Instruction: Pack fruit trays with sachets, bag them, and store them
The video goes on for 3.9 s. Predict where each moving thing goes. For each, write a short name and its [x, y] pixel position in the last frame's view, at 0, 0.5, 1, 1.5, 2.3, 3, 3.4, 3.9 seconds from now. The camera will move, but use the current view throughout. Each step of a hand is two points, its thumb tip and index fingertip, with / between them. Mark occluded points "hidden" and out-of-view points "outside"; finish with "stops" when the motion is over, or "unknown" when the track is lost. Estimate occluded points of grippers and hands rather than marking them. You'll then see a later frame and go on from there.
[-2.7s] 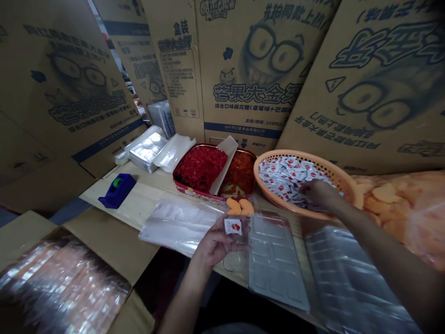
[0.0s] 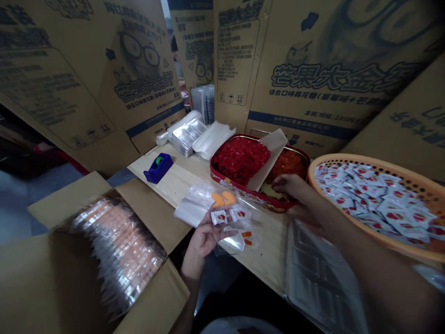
clear plastic compartment tray: [231, 223] [227, 224] [228, 222] [231, 223] [234, 226] [257, 245] [255, 242] [260, 248]
clear plastic tray lid: [323, 278] [323, 278] [323, 278] [323, 278] [323, 278] [323, 278] [316, 272] [331, 288]
white and red sachet: [220, 217] [220, 216] [220, 216] [220, 217] [223, 221] [242, 234] [241, 233] [246, 238]
white and red sachet: [239, 214] [239, 214] [239, 214] [238, 214] [243, 218] [266, 237] [264, 234] [272, 242]
small orange fruit candies: [247, 238] [247, 238] [246, 238] [246, 237] [252, 242] [276, 268] [273, 264] [278, 275]
small orange fruit candies: hidden [229, 232] [223, 243] [223, 241] [226, 245] [244, 264] [242, 259] [245, 265]
small red fruit candies: hidden hidden hidden hidden [245, 203] [259, 259] [257, 255] [260, 264]
left hand: [219, 232]/[218, 205] [219, 229]/[219, 203] [219, 229]/[218, 202] [220, 230]/[219, 204] [222, 235]/[221, 207] [240, 249]/[242, 220] [239, 247]/[240, 216] [242, 249]/[246, 222]
right hand: [273, 188]/[275, 185] [232, 236]/[227, 238] [233, 232]/[232, 233] [246, 178]/[238, 179] [245, 205]/[246, 207] [310, 227]/[305, 219] [319, 226]/[311, 218] [308, 218]/[304, 231]

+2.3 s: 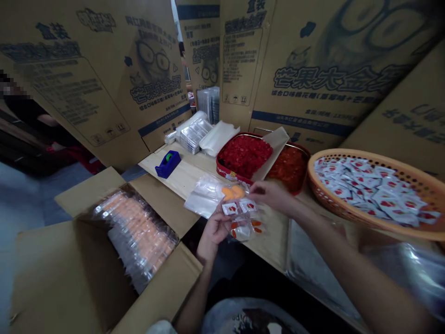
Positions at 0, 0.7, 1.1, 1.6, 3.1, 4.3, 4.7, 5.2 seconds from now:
clear plastic compartment tray: [240, 213] [261, 228] [260, 226] [264, 231] [330, 241] [330, 211] [333, 194] [334, 188]
clear plastic tray lid: [320, 264] [320, 264] [317, 254] [329, 258] [340, 249] [337, 213] [343, 196] [345, 190]
clear plastic bag: [206, 197] [206, 197] [206, 197] [206, 197] [206, 197] [222, 215] [229, 218] [234, 210]
white and red sachet: [230, 209] [248, 220] [246, 219] [252, 222] [318, 220] [326, 193] [336, 178] [337, 173]
white and red sachet: [248, 206] [270, 221] [268, 220] [275, 225] [356, 245] [351, 219] [353, 204] [351, 200]
small orange fruit candies: [257, 226] [279, 248] [276, 245] [281, 253] [341, 276] [321, 233] [316, 210] [313, 202]
small orange fruit candies: [234, 229] [250, 245] [248, 241] [251, 246] [296, 238] hidden [302, 181] [302, 174]
small red fruit candies: [250, 192] [263, 240] [261, 238] [265, 244] [319, 251] [312, 213] [310, 193] [311, 187]
left hand: [229, 221]/[228, 197] [246, 232]/[247, 208] [245, 231]/[245, 205] [248, 232]/[251, 210] [272, 188]/[266, 192] [251, 198]/[242, 199] [256, 209]/[250, 205] [258, 213]/[246, 209]
right hand: [250, 194]/[251, 196] [309, 214]/[306, 208] [318, 212]/[311, 207] [306, 201]/[303, 214] [353, 229]/[349, 220] [359, 209]/[360, 200] [365, 198]/[366, 188] [366, 195]/[367, 183]

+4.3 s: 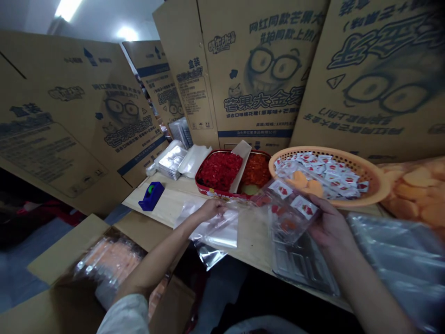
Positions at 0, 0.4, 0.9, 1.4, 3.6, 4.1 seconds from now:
clear plastic compartment tray: [289, 204] [286, 189] [284, 184] [280, 182] [251, 211] [242, 239]
clear plastic tray lid: [289, 205] [286, 190] [285, 184] [281, 183] [251, 212] [242, 239]
clear plastic bag: [212, 234] [220, 235] [223, 226] [223, 226] [232, 263] [236, 261]
white and red sachet: [281, 189] [283, 176] [283, 172] [278, 171] [242, 198] [231, 226]
white and red sachet: [304, 207] [301, 193] [298, 191] [292, 190] [265, 207] [257, 235]
small orange fruit candies: [288, 225] [279, 206] [275, 200] [269, 199] [259, 230] [253, 268]
small orange fruit candies: hidden [262, 184] [260, 178] [256, 179] hidden [224, 252]
small red fruit candies: [277, 210] [271, 192] [270, 187] [264, 187] [245, 219] [239, 254]
left hand: [230, 209]/[224, 213] [231, 219]/[228, 216] [232, 223]/[225, 221] [230, 221]/[225, 225] [232, 207]/[235, 205] [230, 206]/[239, 212]
right hand: [306, 197]/[303, 189] [307, 187]/[304, 178] [306, 184]/[303, 174] [301, 183]/[298, 173] [265, 194]/[270, 180] [255, 196]/[259, 197]

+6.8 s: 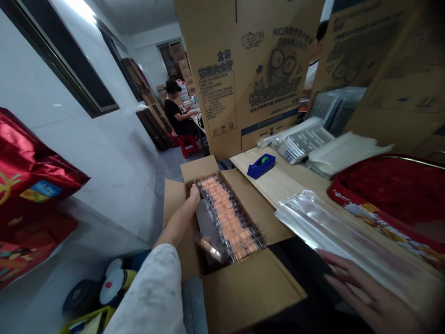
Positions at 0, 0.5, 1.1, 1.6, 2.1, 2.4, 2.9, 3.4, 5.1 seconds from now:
right hand: [334, 274]/[324, 255] [306, 265]/[294, 248] outside unknown

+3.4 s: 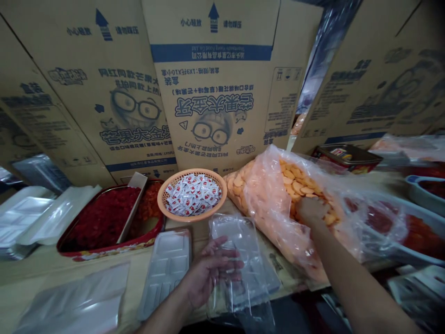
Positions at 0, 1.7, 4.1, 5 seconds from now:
clear plastic compartment tray: [236, 260] [234, 267] [128, 286] [136, 283]
orange mango-shaped slice: hidden [222, 235] [122, 255] [128, 251]
left hand: [229, 259]/[226, 240] [220, 266]/[219, 238] [123, 291]/[128, 261] [123, 262]/[141, 257]
right hand: [302, 202]/[300, 204] [310, 197]/[315, 207] [188, 207]/[190, 208] unknown

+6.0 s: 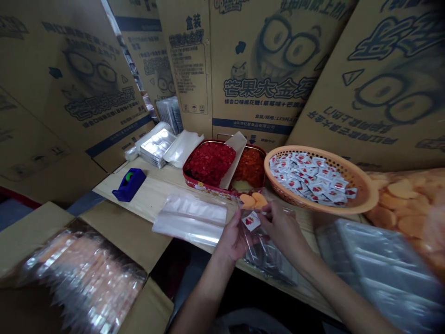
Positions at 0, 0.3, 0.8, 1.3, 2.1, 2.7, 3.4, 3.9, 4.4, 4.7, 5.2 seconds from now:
clear plastic compartment tray: [259, 229] [258, 231] [255, 229] [255, 229] [226, 243] [210, 227] [208, 223] stops
white and red sachet: [252, 221] [253, 224] [247, 220] [247, 221] [216, 238] [200, 225] [198, 221] stops
white and red sachet: hidden hidden hidden [290, 197] [237, 235] [217, 217] [214, 214] stops
orange mango-shaped slice: [247, 200] [248, 201] [245, 201] [246, 201] [217, 214] [198, 205] [196, 204] stops
orange mango-shaped slice: [259, 199] [261, 200] [258, 201] [259, 200] [229, 212] [208, 202] [205, 200] stops
small orange fruit candies: hidden hidden hidden hidden hidden hidden hidden hidden hidden [206, 239] [207, 248]
left hand: [239, 207]/[257, 209] [239, 208]/[257, 212] [236, 209]/[252, 209] [236, 209]/[251, 209] [207, 225]/[217, 221] [190, 215]/[198, 212] [188, 213]/[196, 209] [188, 214]/[196, 210] [188, 213]/[198, 208] stops
right hand: [261, 213]/[262, 212] [266, 214]/[268, 213] [311, 189]/[310, 189] [283, 188]/[286, 193] [248, 181]/[247, 175] [245, 183]/[239, 184] [223, 224]/[221, 223] [227, 214]/[225, 215] [217, 222]/[219, 227] [206, 235]/[207, 239] [200, 240]/[199, 246]

